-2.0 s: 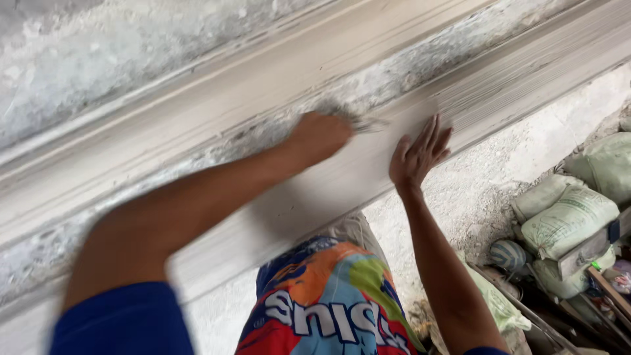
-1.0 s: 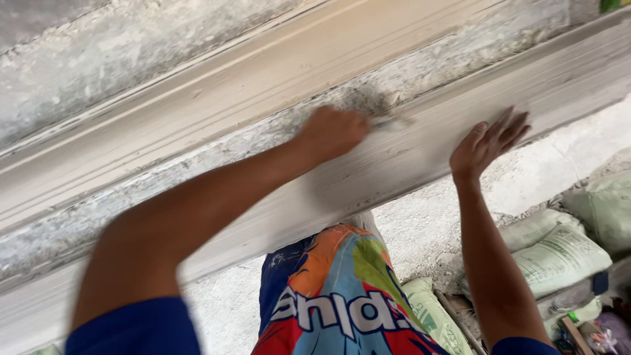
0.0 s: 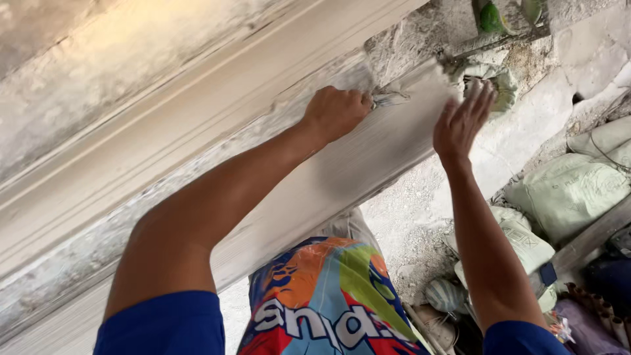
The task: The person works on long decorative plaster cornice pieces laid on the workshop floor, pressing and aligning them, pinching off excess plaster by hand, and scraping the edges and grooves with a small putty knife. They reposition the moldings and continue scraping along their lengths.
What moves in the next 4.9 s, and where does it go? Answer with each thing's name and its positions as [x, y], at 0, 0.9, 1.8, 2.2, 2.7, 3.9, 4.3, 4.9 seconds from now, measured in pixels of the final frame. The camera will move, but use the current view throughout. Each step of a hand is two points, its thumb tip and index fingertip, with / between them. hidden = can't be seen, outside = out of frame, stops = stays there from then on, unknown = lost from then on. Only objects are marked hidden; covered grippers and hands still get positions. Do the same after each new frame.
small metal putty knife: [381, 99] [479, 56] [470, 154] [462, 161] [482, 153] [467, 124] [470, 120] [438, 96]
left hand: [353, 106]/[357, 95] [448, 59]/[436, 59] [413, 105]/[401, 80] [419, 104]/[413, 75] [415, 104]/[407, 76] [407, 107]/[397, 82] [404, 109]/[395, 86] [406, 111]/[396, 90]
right hand: [452, 96]/[478, 77] [455, 99]/[476, 79] [476, 162]/[466, 149] [473, 164]/[462, 153] [469, 154]/[458, 142] [472, 133]/[459, 124] [459, 123]/[447, 115] [446, 94]/[434, 88]

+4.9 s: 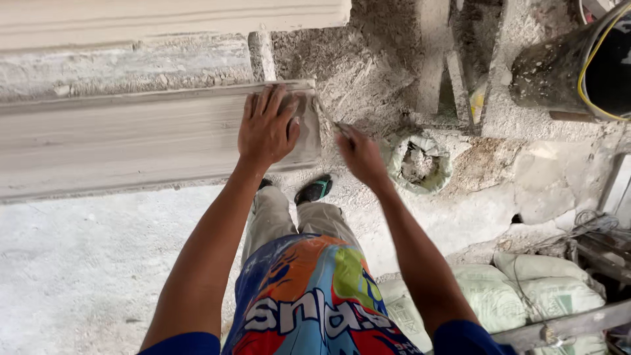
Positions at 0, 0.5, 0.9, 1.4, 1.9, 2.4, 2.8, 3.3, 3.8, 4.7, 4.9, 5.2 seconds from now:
small metal putty knife: [338, 127] [353, 134] [356, 115] outside outside outside outside outside outside outside outside outside
left hand: [294, 122]/[293, 99] [301, 114]/[288, 84] [282, 129]/[280, 107] outside outside outside outside outside outside outside outside outside
right hand: [342, 128]/[340, 119] [353, 130]/[347, 133] [342, 141]/[346, 128] [59, 253]/[52, 238] outside outside outside outside outside outside outside outside

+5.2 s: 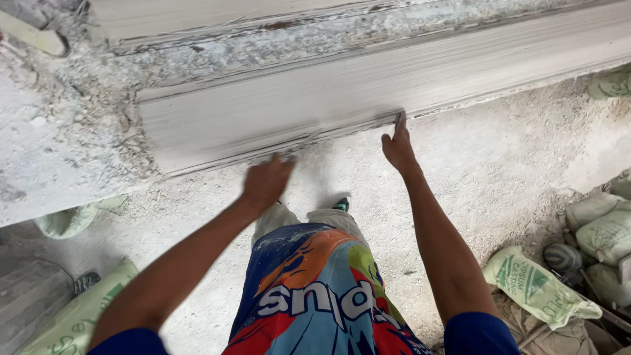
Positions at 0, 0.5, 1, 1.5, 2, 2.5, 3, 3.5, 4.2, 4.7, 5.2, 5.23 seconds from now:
small metal putty knife: [293, 155] [467, 98] [559, 73] outside outside outside outside outside outside [576, 136] [508, 196] [505, 194]
left hand: [283, 169]/[290, 158] [464, 112]/[457, 111] [551, 89]/[546, 91] outside/[627, 70] outside outside outside outside outside [592, 138]/[575, 142] [526, 195]/[505, 195] [522, 192]/[503, 192]
right hand: [385, 137]/[403, 108] [455, 148]/[472, 134] [530, 147]/[537, 137] [603, 137]/[600, 131] outside outside outside outside outside outside [530, 96]/[523, 100] [530, 101]/[519, 105]

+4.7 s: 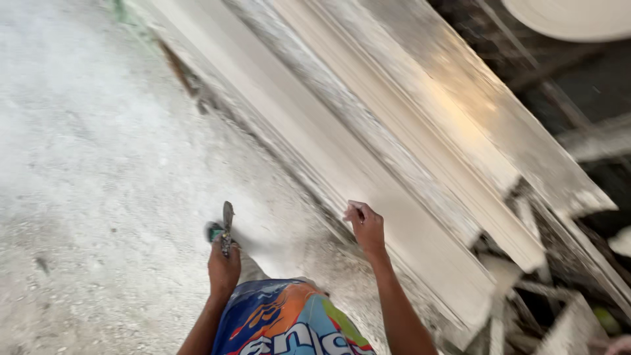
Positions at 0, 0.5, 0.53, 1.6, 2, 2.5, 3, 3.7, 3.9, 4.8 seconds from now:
small metal putty knife: [227, 227] [71, 132] [68, 124] outside outside outside outside outside outside outside
left hand: [233, 245]/[224, 235] [78, 148]/[78, 141] [77, 139]/[78, 132] outside outside outside outside outside outside outside
right hand: [350, 208]/[348, 204] [207, 107]/[212, 120] [196, 103]/[201, 113] outside outside outside outside outside outside outside

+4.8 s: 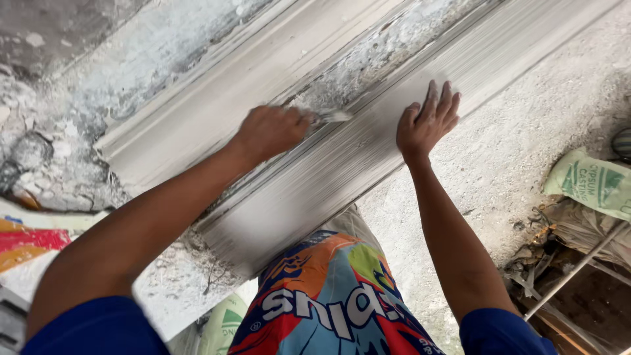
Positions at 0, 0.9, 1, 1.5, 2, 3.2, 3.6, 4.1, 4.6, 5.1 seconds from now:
small metal putty knife: [323, 117] [373, 69] [426, 38] outside outside outside outside outside outside [462, 130]
left hand: [297, 126]/[303, 119] [354, 77]/[363, 69] [394, 47]/[400, 35] outside outside outside outside outside outside/[579, 12] [484, 120]/[461, 137]
right hand: [421, 102]/[436, 79] [462, 72]/[483, 49] [452, 76]/[470, 56] outside [535, 7]/outside outside outside outside outside [523, 25]/[507, 30]

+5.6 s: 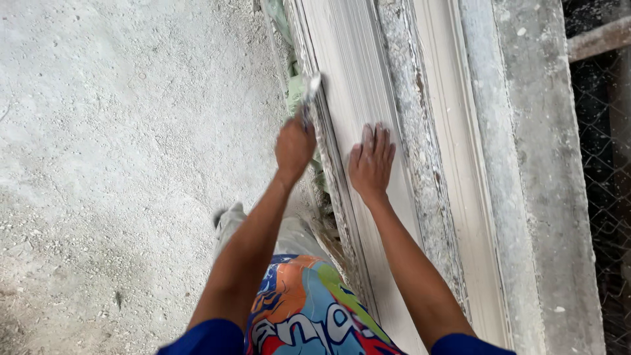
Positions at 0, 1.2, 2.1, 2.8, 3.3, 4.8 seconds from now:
small metal putty knife: [309, 104] [289, 43] [287, 103] [307, 151] [292, 137] [293, 112]
left hand: [309, 127]/[301, 113] [287, 57]/[281, 52] [263, 93]/[273, 101] [282, 130]/[292, 137] [275, 136]/[288, 143] [269, 100]/[281, 107]
right hand: [357, 145]/[369, 125] [364, 169]/[373, 150] [331, 214]/[353, 210] [281, 268]/[298, 274] [343, 236]/[379, 254] [316, 244]/[337, 264]

